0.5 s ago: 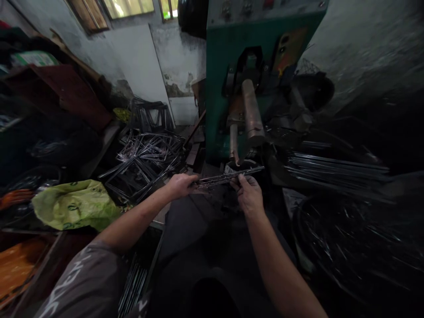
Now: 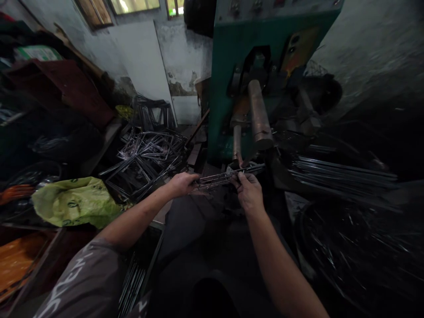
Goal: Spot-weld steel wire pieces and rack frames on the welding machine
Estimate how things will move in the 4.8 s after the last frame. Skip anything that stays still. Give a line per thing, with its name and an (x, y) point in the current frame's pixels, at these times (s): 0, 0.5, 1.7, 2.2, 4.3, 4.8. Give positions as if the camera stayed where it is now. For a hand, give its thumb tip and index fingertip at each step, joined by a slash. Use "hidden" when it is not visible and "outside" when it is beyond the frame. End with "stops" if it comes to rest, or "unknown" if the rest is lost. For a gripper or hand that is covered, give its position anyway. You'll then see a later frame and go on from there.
left hand: (196, 186)/(198, 183) (197, 187)/(199, 186) (200, 187)/(200, 187) (208, 185)/(209, 184) (209, 190)/(202, 192) (208, 188)/(201, 192)
right hand: (240, 172)/(242, 176) (240, 174)/(242, 178) (240, 171)/(241, 176) (249, 170)/(251, 175) unknown

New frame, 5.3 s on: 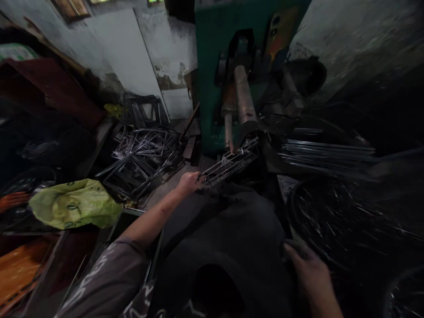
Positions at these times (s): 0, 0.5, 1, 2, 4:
long steel wire rack frame: (227, 164) (245, 173) (250, 167) (249, 152) (253, 153)
short steel wire piece: hidden (260, 196) (232, 176) (232, 161) hidden
left hand: (202, 176)/(198, 180) (218, 182)/(211, 182) (224, 178)/(216, 179) (225, 164)/(219, 166) (231, 160)/(224, 164)
right hand: (282, 243)/(282, 243) (260, 199)/(264, 197) (233, 175)/(239, 174) (233, 160)/(239, 161) (227, 168)/(231, 165)

